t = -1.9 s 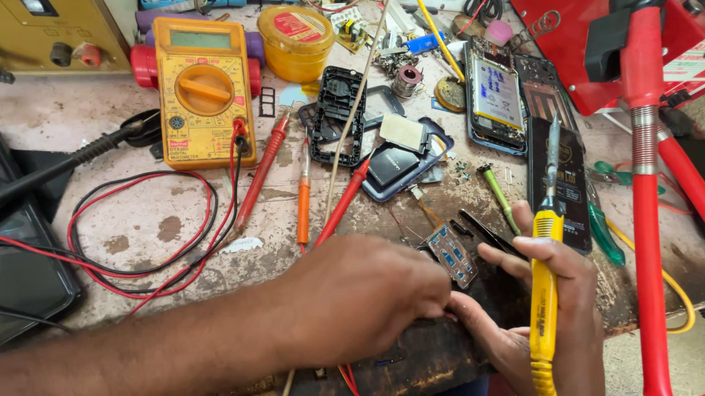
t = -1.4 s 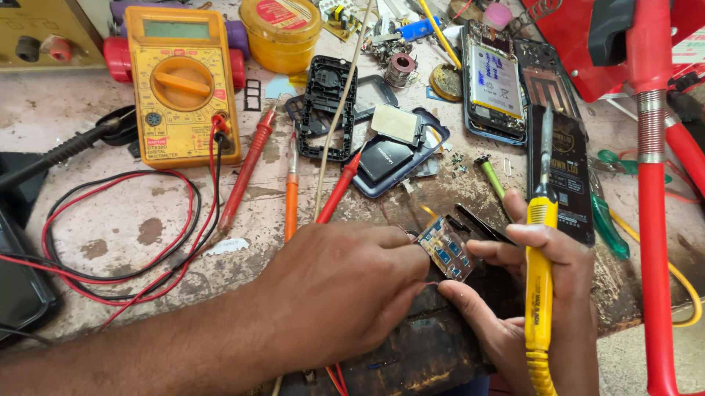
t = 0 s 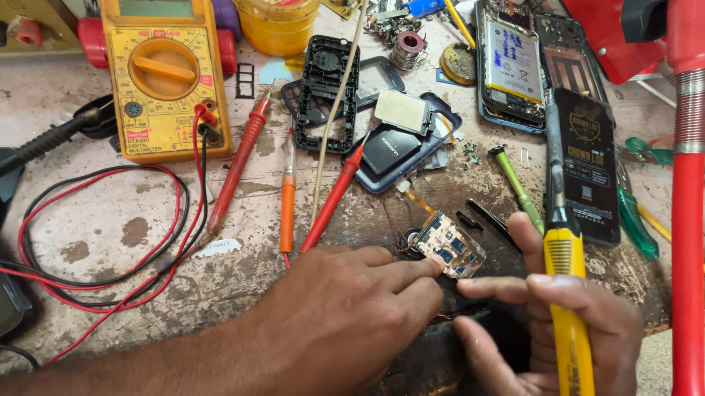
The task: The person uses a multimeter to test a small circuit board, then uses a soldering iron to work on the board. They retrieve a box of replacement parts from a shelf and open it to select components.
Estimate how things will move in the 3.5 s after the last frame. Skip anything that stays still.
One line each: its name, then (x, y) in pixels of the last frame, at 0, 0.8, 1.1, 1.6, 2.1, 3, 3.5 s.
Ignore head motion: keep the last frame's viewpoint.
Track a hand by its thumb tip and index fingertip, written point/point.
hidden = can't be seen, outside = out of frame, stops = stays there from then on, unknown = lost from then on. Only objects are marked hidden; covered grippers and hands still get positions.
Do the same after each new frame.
yellow soldering iron: (563, 249) (559, 208) (541, 200) (535, 196) (525, 201) (556, 206) (546, 201)
small circuit board: (449, 246) (443, 247) (440, 246) (437, 244) (434, 243) (444, 247) (442, 248)
left hand: (402, 325)/(418, 296) (409, 323)/(417, 304) (408, 323)/(414, 304) (410, 323)/(410, 305) (409, 322)/(408, 307) (410, 327)/(401, 316) (410, 322)/(398, 314)
right hand: (466, 325)/(546, 275) (461, 280)/(536, 230) (458, 275)/(520, 220) (463, 270)/(517, 219) (455, 273)/(507, 228) (466, 273)/(553, 222) (460, 277)/(542, 219)

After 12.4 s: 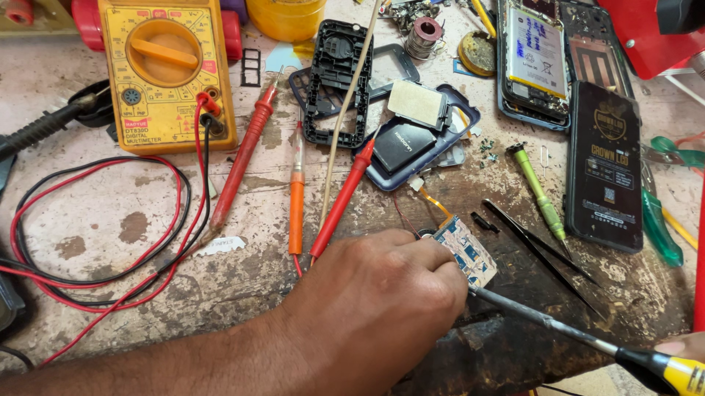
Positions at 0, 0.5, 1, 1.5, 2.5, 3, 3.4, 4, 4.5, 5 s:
yellow soldering iron: hidden hidden (693, 375) (676, 367) outside outside outside stops
small circuit board: (465, 253) (464, 251) (467, 254) (471, 258) (476, 265) (481, 265) (482, 253) (478, 258) (508, 223) (506, 238)
left hand: (423, 310)/(431, 296) (423, 310)/(430, 296) (427, 302)/(426, 296) (442, 303)/(426, 299) (455, 304)/(433, 288) (457, 324)/(447, 289) (450, 312)/(445, 285) (444, 269)/(441, 207) (434, 240)/(430, 181) (436, 262)/(462, 191)

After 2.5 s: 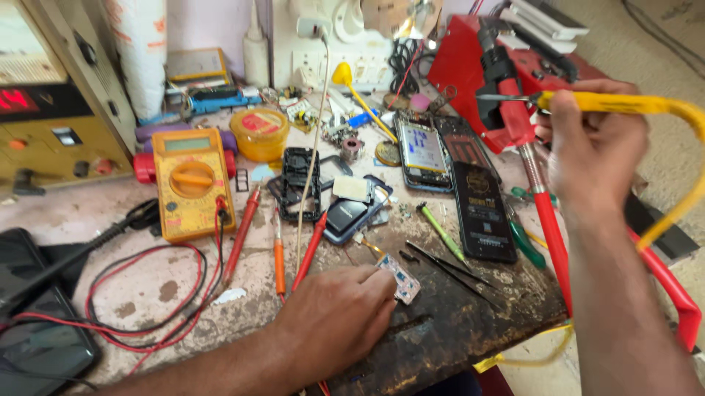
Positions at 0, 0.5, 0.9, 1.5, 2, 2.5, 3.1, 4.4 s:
yellow soldering iron: (554, 101) (507, 72) (476, 95) stops
small circuit board: (399, 279) (402, 280) (404, 273) (407, 279) (416, 252) (419, 263) (414, 271) (422, 274)
left hand: (391, 308)/(376, 300) (394, 320)/(384, 298) (389, 314)/(383, 297) (381, 287)/(372, 247) (370, 268)/(361, 232) (378, 285)/(382, 236) (356, 248)/(359, 214) (359, 266)/(363, 247)
right hand: (563, 94)/(577, 90) (498, 75)/(507, 70) (455, 143)/(465, 126) (407, 305)/(423, 263) (424, 274)/(440, 234) (432, 287)/(447, 248) (416, 299)/(426, 261) (415, 274)/(418, 253)

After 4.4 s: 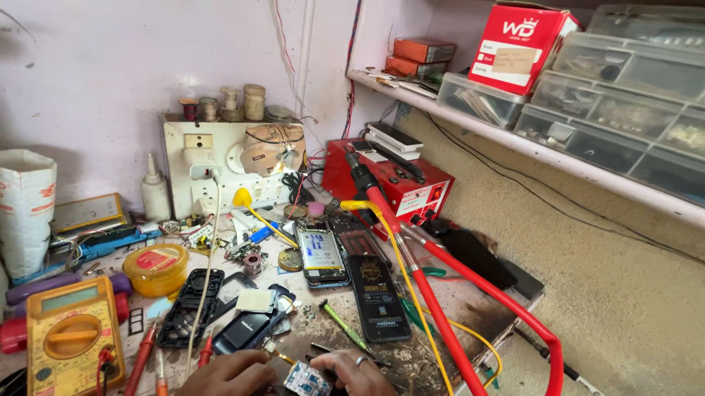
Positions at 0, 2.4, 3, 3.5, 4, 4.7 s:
yellow cardboard parts box: hidden hidden hidden outside (359, 296) (298, 337)

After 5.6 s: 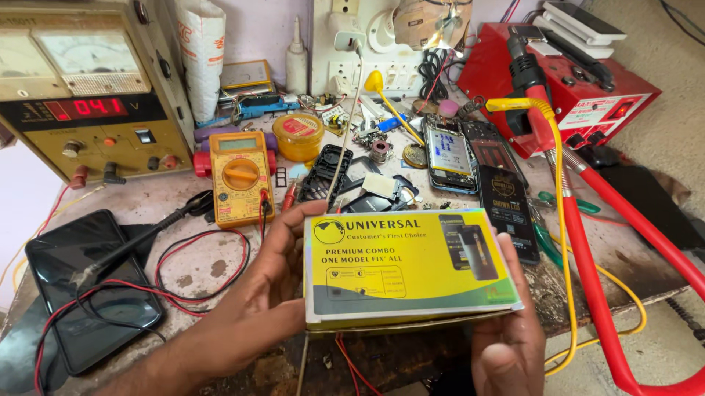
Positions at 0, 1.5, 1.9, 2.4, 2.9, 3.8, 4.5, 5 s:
yellow cardboard parts box: (408, 270) (394, 286) (386, 292) (394, 284) (400, 298) (397, 318) (392, 318) (404, 332)
white-backed replacement display: hidden (370, 321) (370, 321) (370, 321) (392, 330) (411, 320) (439, 305) hidden
small black LCD screen: hidden hidden hidden hidden hidden (365, 356) (365, 356) (370, 374)
left hand: (323, 302)/(325, 216) (348, 270)/(247, 153) (282, 243)/(266, 173) (297, 305)/(316, 228) (295, 320)/(308, 242) (293, 352)/(318, 240) (298, 358)/(328, 249) (301, 362)/(322, 248)
right hand: (500, 344)/(503, 241) (468, 310)/(481, 253) (472, 298)/(484, 253) (479, 285)/(489, 230) (412, 362)/(390, 295) (453, 335)/(446, 307) (479, 338)/(470, 321) (434, 369)/(417, 336)

